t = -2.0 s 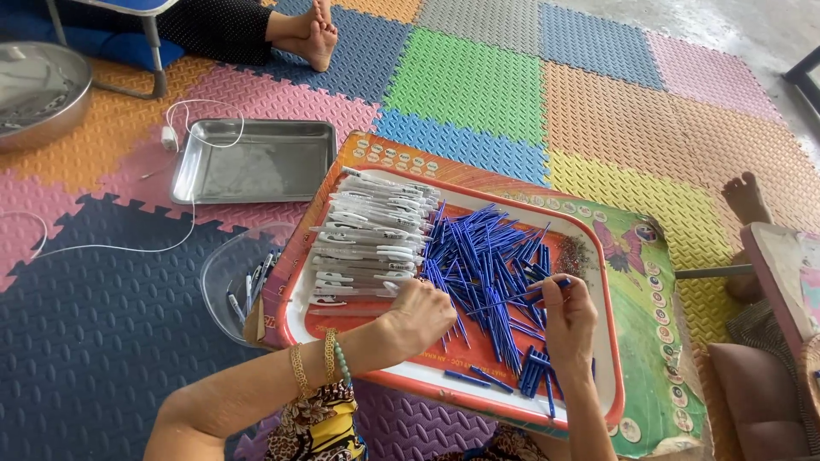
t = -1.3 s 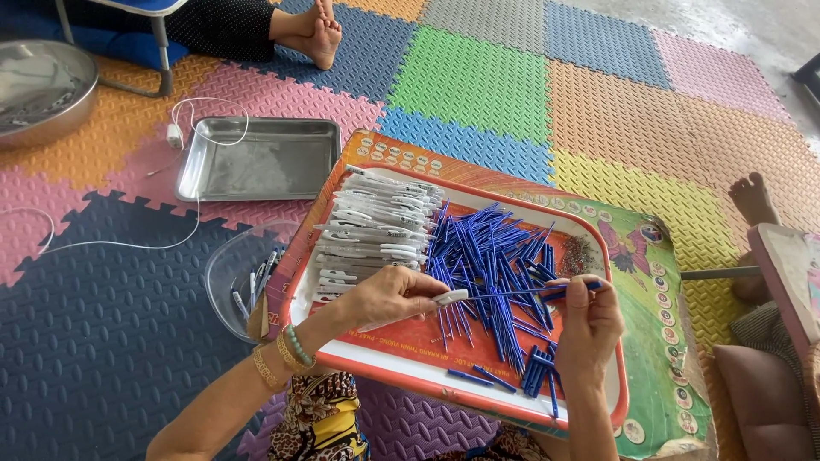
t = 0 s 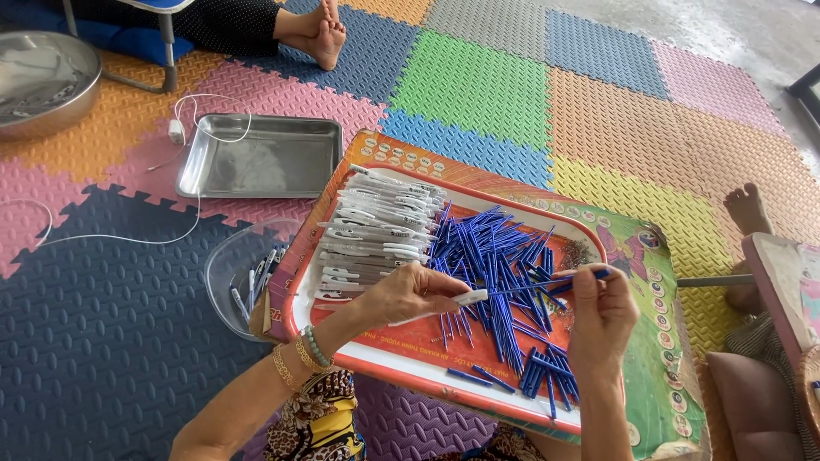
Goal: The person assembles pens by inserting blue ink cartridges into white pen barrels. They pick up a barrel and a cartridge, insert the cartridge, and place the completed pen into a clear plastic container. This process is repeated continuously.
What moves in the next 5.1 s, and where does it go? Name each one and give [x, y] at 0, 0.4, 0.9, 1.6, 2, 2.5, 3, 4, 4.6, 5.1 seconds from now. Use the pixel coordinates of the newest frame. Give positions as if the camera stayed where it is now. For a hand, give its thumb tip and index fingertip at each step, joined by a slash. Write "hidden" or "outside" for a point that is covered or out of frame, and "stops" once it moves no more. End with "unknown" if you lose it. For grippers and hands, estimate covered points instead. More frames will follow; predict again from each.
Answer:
white pen barrel: [442, 305] [448, 315] [438, 311] [433, 312] [433, 314] [434, 307] [435, 307] [438, 315] [430, 315] [360, 294]
thin blue ink cartridge: [528, 287] [501, 292] hidden hidden hidden hidden hidden hidden hidden hidden
dark blue pen plunger: [579, 282] [524, 293] [527, 289] [503, 301] [491, 307] [486, 298] [479, 296] hidden hidden hidden
left hand: [456, 309]/[472, 296] [457, 313]/[476, 295] [448, 313]/[463, 297] [443, 316]/[457, 303] [445, 321]/[456, 304] [445, 316]/[456, 296] [446, 314]/[453, 296] [444, 314]/[457, 310] [438, 309]/[452, 314] [363, 287]/[384, 291]
right hand: [581, 272]/[577, 275] [519, 291]/[516, 279] [529, 294]/[523, 272] [502, 303]/[499, 294] [486, 313]/[482, 301] [492, 317]/[504, 285] [472, 323]/[476, 295] [480, 305]/[472, 297] [471, 320]/[466, 299] [471, 319]/[467, 304]

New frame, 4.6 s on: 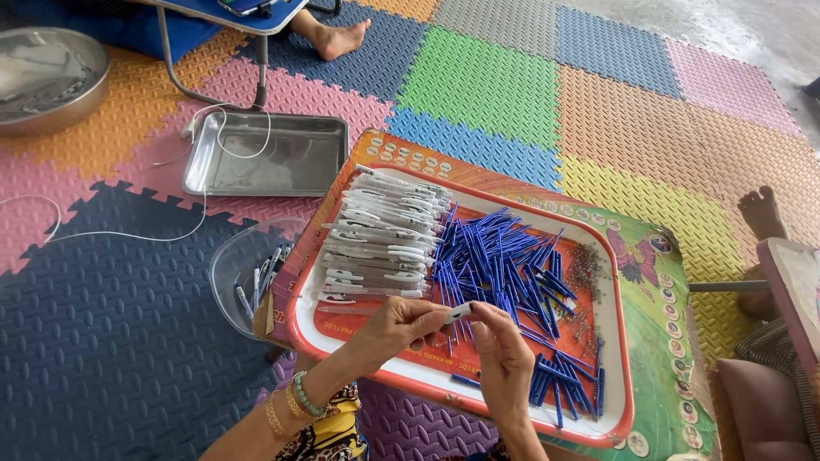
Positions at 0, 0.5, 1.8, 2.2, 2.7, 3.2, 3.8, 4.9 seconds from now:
white pen barrel: [436, 321] [364, 299] hidden hidden hidden hidden hidden hidden
thin blue ink cartridge: hidden hidden hidden hidden [527, 329] [559, 333] [554, 344] [538, 350]
left hand: [443, 316]/[459, 320] [368, 292]/[389, 295] [431, 341]/[440, 327] [446, 338]/[445, 330] [426, 319]/[418, 313] [482, 352]/[473, 362] [482, 357]/[493, 352] [476, 355]/[487, 341]
right hand: [478, 327]/[473, 306] [477, 325]/[474, 309] [479, 327]/[485, 331] [511, 336]/[514, 320] [525, 333]/[521, 327] [548, 342]/[545, 337] [534, 347]/[532, 341] [516, 352]/[512, 349]

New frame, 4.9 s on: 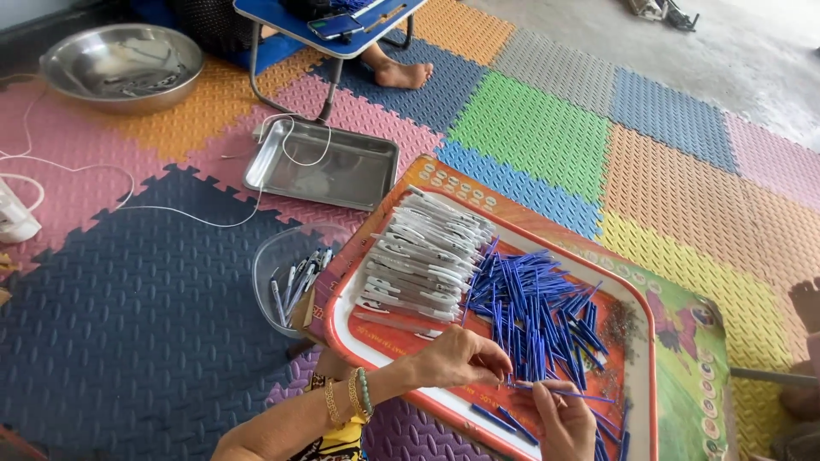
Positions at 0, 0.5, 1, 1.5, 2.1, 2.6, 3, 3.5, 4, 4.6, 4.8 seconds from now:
white pen barrel: [398, 325] [398, 325] [408, 330] [427, 347] [438, 354] [459, 360] [456, 343] [465, 339] [471, 339] [465, 345] [465, 349]
thin blue ink cartridge: [561, 392] [534, 400] [541, 396] [524, 367] [547, 363] [530, 356] hidden hidden hidden hidden hidden
dark blue pen plunger: hidden hidden hidden hidden hidden hidden [519, 425] [531, 385] [516, 373] [538, 362] [533, 361]
left hand: [498, 384]/[512, 372] [486, 390]/[494, 376] [413, 345]/[421, 323] [431, 353]/[438, 340] [445, 357]/[452, 346] [463, 364]/[482, 349] [457, 351]/[476, 328] [484, 356]/[494, 338] [493, 362]/[493, 359] [482, 361]/[503, 344] [483, 365]/[506, 348]
right hand: [538, 389]/[534, 387] [505, 395]/[504, 392] [515, 389]/[513, 384] [497, 364]/[497, 359] [524, 361]/[521, 358] [508, 367]/[518, 331] [513, 427]/[520, 410] [532, 385]/[522, 375] [510, 388]/[508, 362] [566, 373]/[563, 360] [558, 372]/[555, 357]

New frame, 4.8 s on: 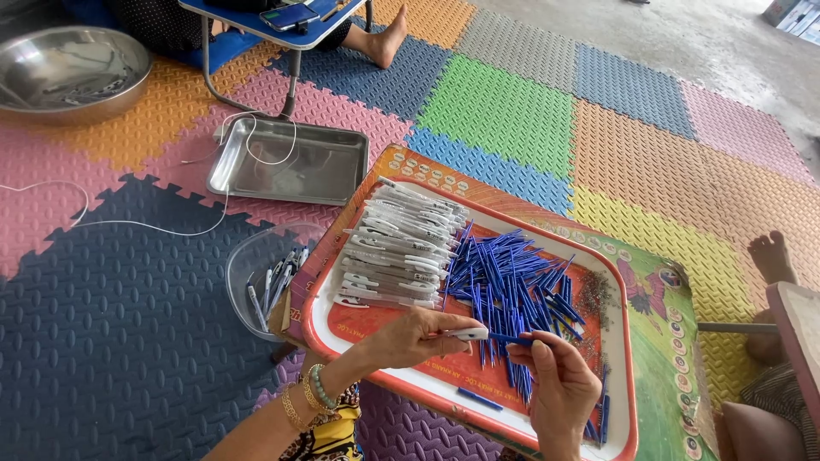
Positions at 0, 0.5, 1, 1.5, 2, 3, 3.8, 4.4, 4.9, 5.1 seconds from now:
white pen barrel: [446, 334] [447, 339] [446, 335] [434, 328] [444, 334] [449, 331] [273, 255] [272, 282] hidden hidden
dark blue pen plunger: [512, 339] [510, 340] [506, 334] [505, 327] [504, 334] [500, 325] hidden hidden hidden hidden
left hand: [465, 348]/[485, 329] [463, 352]/[480, 338] [459, 348]/[475, 334] [450, 342]/[465, 331] [459, 346]/[475, 332] [461, 344]/[476, 330] [280, 262]/[287, 249] [278, 282]/[275, 279] [230, 273]/[220, 259] [212, 264]/[201, 246]
right hand: [537, 347]/[533, 333] [519, 346]/[518, 329] [512, 338]/[509, 322] [524, 330]/[524, 315] [510, 339]/[510, 323] [503, 328]/[509, 316] [510, 337]/[512, 324] [479, 327]/[481, 327] [580, 289]/[579, 285] [573, 280]/[575, 276]

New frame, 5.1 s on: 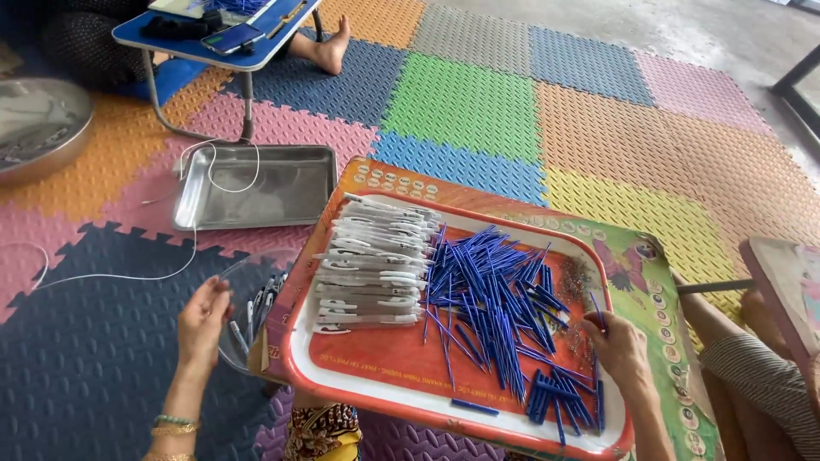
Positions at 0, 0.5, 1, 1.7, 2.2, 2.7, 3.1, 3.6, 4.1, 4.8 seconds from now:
thin blue ink cartridge: [598, 314] hidden hidden [504, 398] [513, 394] [511, 391] [562, 371] [531, 373] [521, 377] [530, 360]
left hand: [227, 296]/[219, 278] [359, 296]/[368, 277] [461, 365]/[470, 346] [462, 427]/[473, 399] [466, 409]/[476, 390] [480, 415]/[485, 396] [467, 379]/[472, 372] [469, 382]/[476, 372] [473, 389]/[480, 375] [415, 314]/[419, 310]

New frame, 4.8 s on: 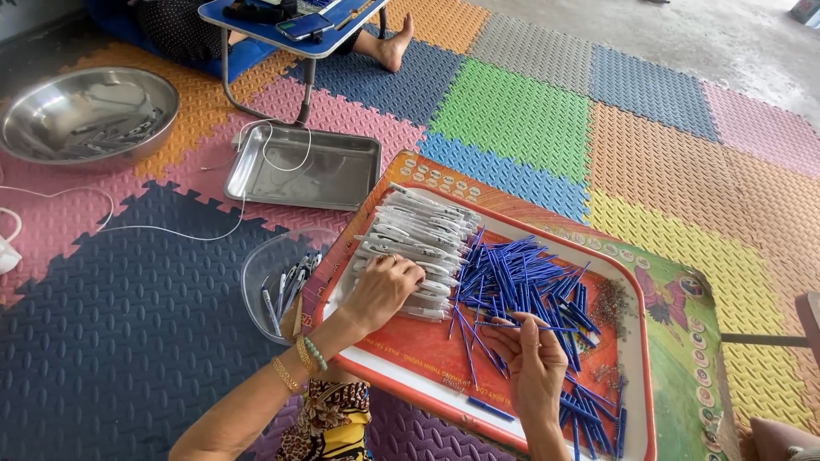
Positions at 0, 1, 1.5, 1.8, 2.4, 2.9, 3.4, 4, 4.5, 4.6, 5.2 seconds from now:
white pen barrel: [402, 273] [469, 327] [461, 322] [461, 323] [459, 332] [460, 334] [462, 332] [458, 329] [324, 284] [288, 271] hidden
dark blue pen plunger: hidden hidden [504, 328] [509, 333] [524, 328] [524, 332] [519, 330] [499, 323] hidden hidden hidden
left hand: [412, 283]/[416, 279] [474, 333]/[488, 315] [465, 333]/[479, 318] [475, 341]/[484, 324] [469, 343]/[482, 328] [471, 346]/[484, 326] [472, 345]/[484, 325] [467, 342]/[480, 323] [329, 295]/[340, 284] [291, 285]/[297, 271] [335, 278]/[343, 265]
right hand: [529, 325]/[514, 316] [518, 327]/[512, 299] [496, 340]/[493, 326] [511, 333]/[512, 328] [550, 333]/[546, 318] [532, 337]/[529, 319] [516, 335]/[529, 318] [498, 345]/[501, 315] [502, 335]/[501, 317] [486, 341]/[489, 325] [547, 348]/[543, 344]

